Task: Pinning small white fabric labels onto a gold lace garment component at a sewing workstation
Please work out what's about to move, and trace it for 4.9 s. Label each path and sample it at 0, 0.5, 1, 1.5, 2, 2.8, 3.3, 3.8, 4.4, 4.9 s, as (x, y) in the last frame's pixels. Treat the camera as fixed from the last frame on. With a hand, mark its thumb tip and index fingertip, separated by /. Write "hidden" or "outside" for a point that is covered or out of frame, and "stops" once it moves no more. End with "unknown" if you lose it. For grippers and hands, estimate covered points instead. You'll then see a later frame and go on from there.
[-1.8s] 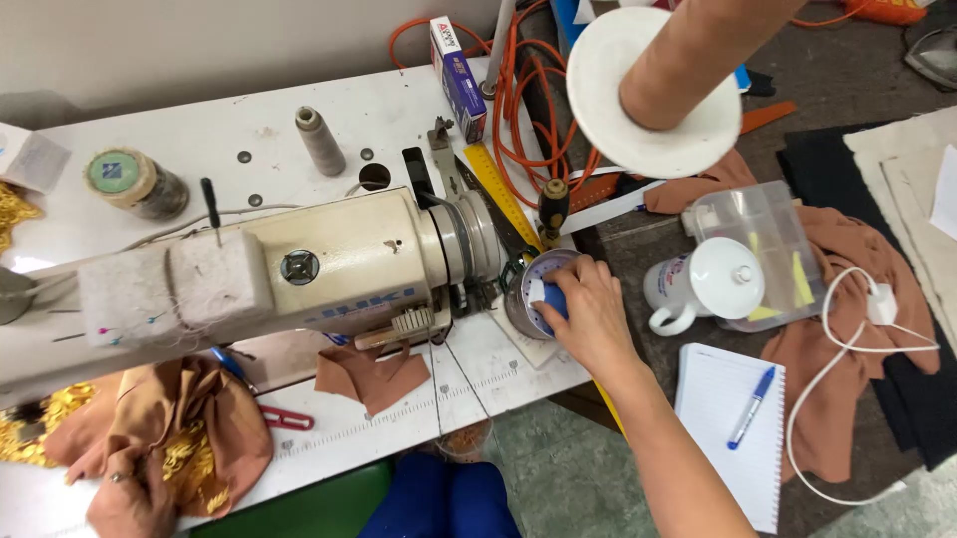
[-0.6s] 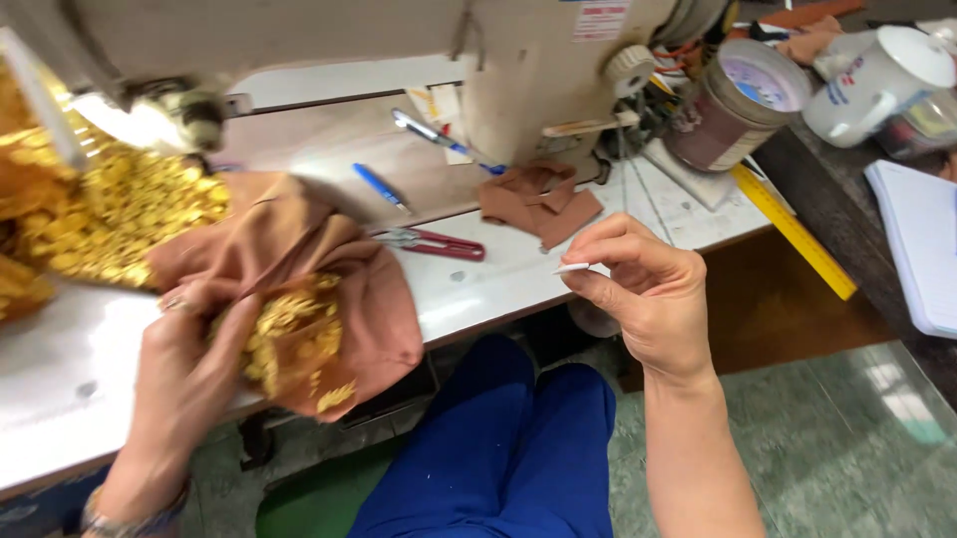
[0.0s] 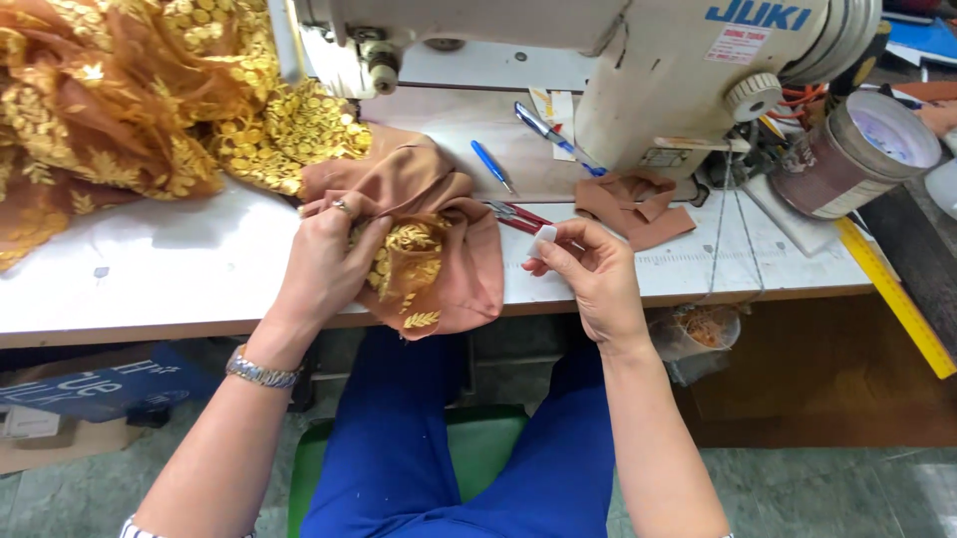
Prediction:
white tailor's chalk: (543, 239) (519, 225) (430, 197) (469, 200) (513, 206) (480, 214) (442, 183) (435, 165) (462, 139) (511, 102)
round tin with perforated chalk tray: (855, 155) (855, 155) (855, 155) (855, 155) (855, 155) (885, 153) (536, 212) (501, 218) (517, 199) (517, 199)
brown garment with gold lace: (404, 239) (400, 231) (379, 220) (356, 211) (350, 149) stops
left hand: (388, 218)/(384, 213) (384, 213)/(380, 216) (346, 184)/(347, 188) (310, 164)/(301, 150) (521, 209)/(522, 215) (490, 214)/(488, 226) (444, 185)/(449, 180) (431, 162)/(441, 160) (452, 134)/(471, 122) (510, 102)/(524, 96)
right hand: (539, 245)/(544, 234) (515, 224)/(523, 218) (429, 194)/(440, 174) (476, 203)/(485, 192) (626, 189)/(632, 169) (860, 135)/(935, 94) (512, 249)/(531, 155) (478, 262)/(498, 164) (606, 138)/(593, 143) (541, 172)/(554, 168)

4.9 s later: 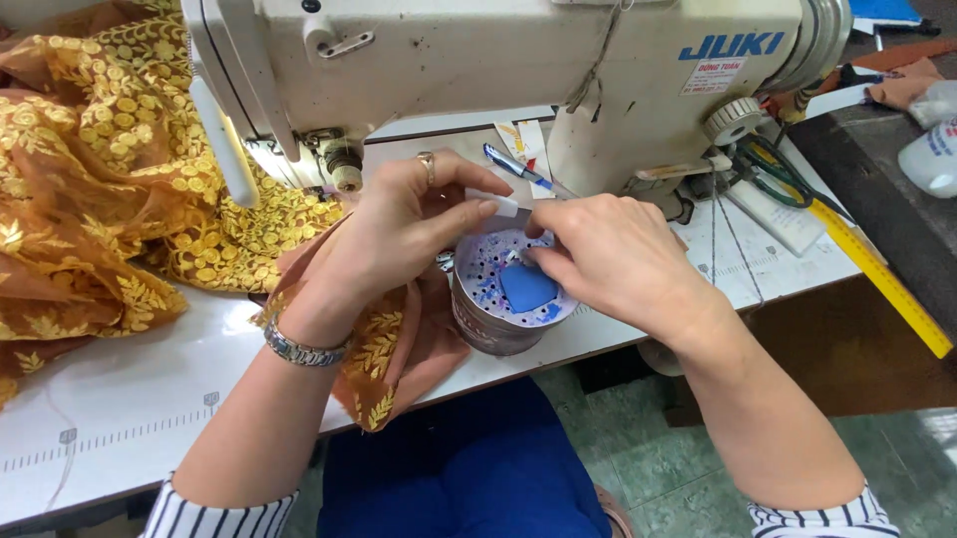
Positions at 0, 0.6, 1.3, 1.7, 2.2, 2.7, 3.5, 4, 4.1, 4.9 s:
white tailor's chalk: (493, 203) (477, 211) (475, 214) (477, 218) (477, 221) (478, 223) (481, 228) stops
metal razor blade: hidden hidden (541, 220) (521, 224) (534, 217) (519, 211) (519, 226) (514, 232) stops
left hand: (493, 205)/(507, 193) (476, 215)/(488, 197) (476, 215)/(481, 209) (484, 223)/(493, 217) (486, 224)/(493, 221) (490, 225)/(494, 227) (495, 231)/(496, 232) stops
right hand: (533, 252)/(544, 241) (531, 259)/(527, 252) (556, 204)/(571, 207) (515, 226)/(538, 205) (536, 212)/(539, 201) (515, 218)/(518, 213) (517, 232)/(526, 226) (518, 236)/(525, 234) stops

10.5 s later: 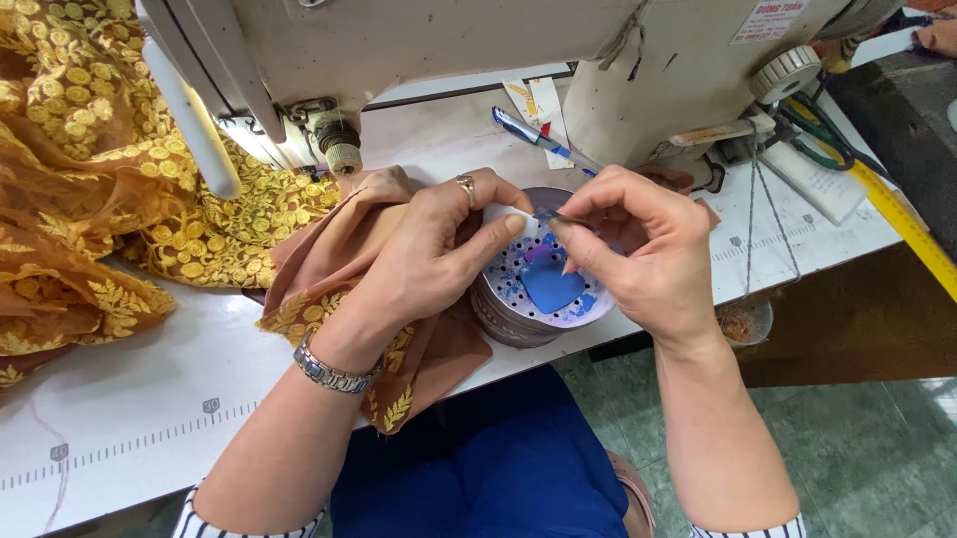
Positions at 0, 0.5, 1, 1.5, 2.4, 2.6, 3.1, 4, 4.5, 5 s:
metal razor blade: (550, 215) (547, 218) (545, 231) (547, 217) (544, 229) (545, 230) (546, 233) (541, 231) (549, 219) (545, 235)
right hand: (550, 225)/(563, 221) (550, 224)/(559, 223) (550, 239)/(553, 237) (550, 225)/(559, 224) (551, 235)/(557, 232) (550, 238)/(556, 235) (546, 239)/(551, 237) (545, 239)/(552, 236) (550, 227)/(563, 223) (551, 241)/(552, 239)

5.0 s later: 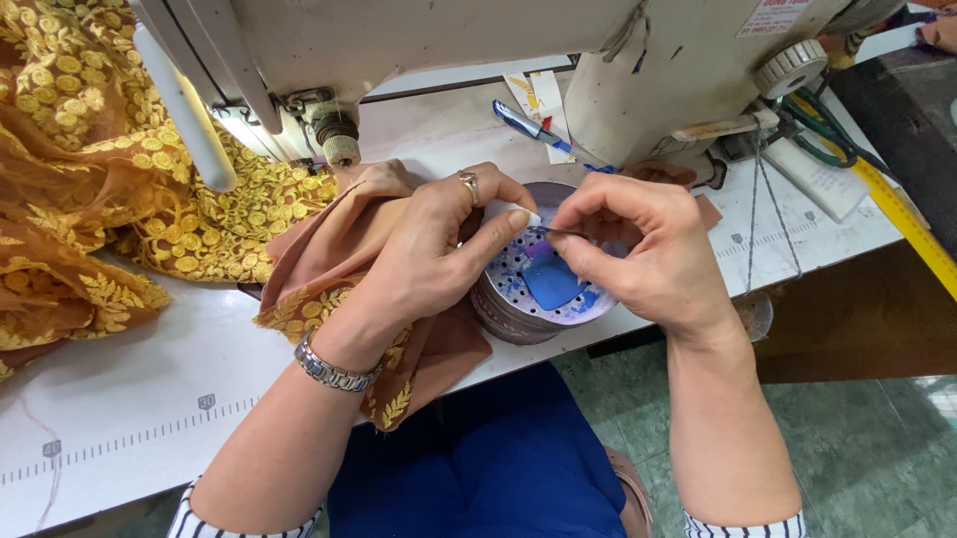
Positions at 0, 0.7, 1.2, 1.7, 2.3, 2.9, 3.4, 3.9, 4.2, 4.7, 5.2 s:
metal razor blade: (547, 230) (540, 234) (541, 234) (552, 210) (551, 210) (550, 212) (545, 219) (548, 213) (545, 236) (598, 180) (595, 205)
left hand: (526, 212)/(531, 217) (523, 210)/(529, 212) (524, 207)/(529, 214) (524, 211)/(531, 213) (525, 207)/(529, 216) (525, 207)/(530, 214) (525, 208)/(530, 215) (525, 206)/(530, 214) (524, 205)/(531, 212) (544, 236)/(549, 190) (540, 218)/(535, 210)
right hand: (553, 237)/(554, 235) (551, 239)/(549, 239) (551, 239)/(552, 241) (552, 218)/(564, 215) (551, 219)/(565, 214) (552, 221)/(563, 218) (552, 227)/(561, 222) (552, 222)/(563, 218) (549, 240)/(550, 242) (593, 202)/(610, 172) (581, 219)/(600, 206)

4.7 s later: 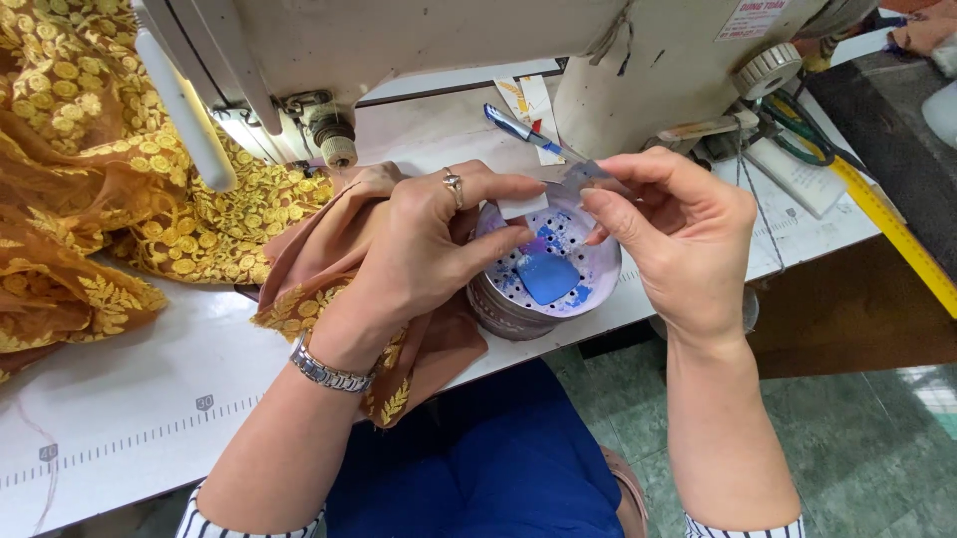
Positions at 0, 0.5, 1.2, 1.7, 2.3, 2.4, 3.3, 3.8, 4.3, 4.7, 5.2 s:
metal razor blade: (586, 178) (583, 201) (562, 206) (545, 207) (545, 204) (544, 206) (545, 206) (543, 229) (538, 213) stops
left hand: (535, 232)/(539, 188) (531, 214)/(527, 207) (519, 208)/(526, 204) stops
right hand: (582, 198)/(597, 170) (570, 215)/(588, 202) (552, 214)/(565, 208) (551, 216)/(558, 213) (552, 214)/(559, 210) (550, 213)/(559, 211) (552, 215)/(559, 212) (549, 231)/(549, 229) (551, 221)/(553, 217) stops

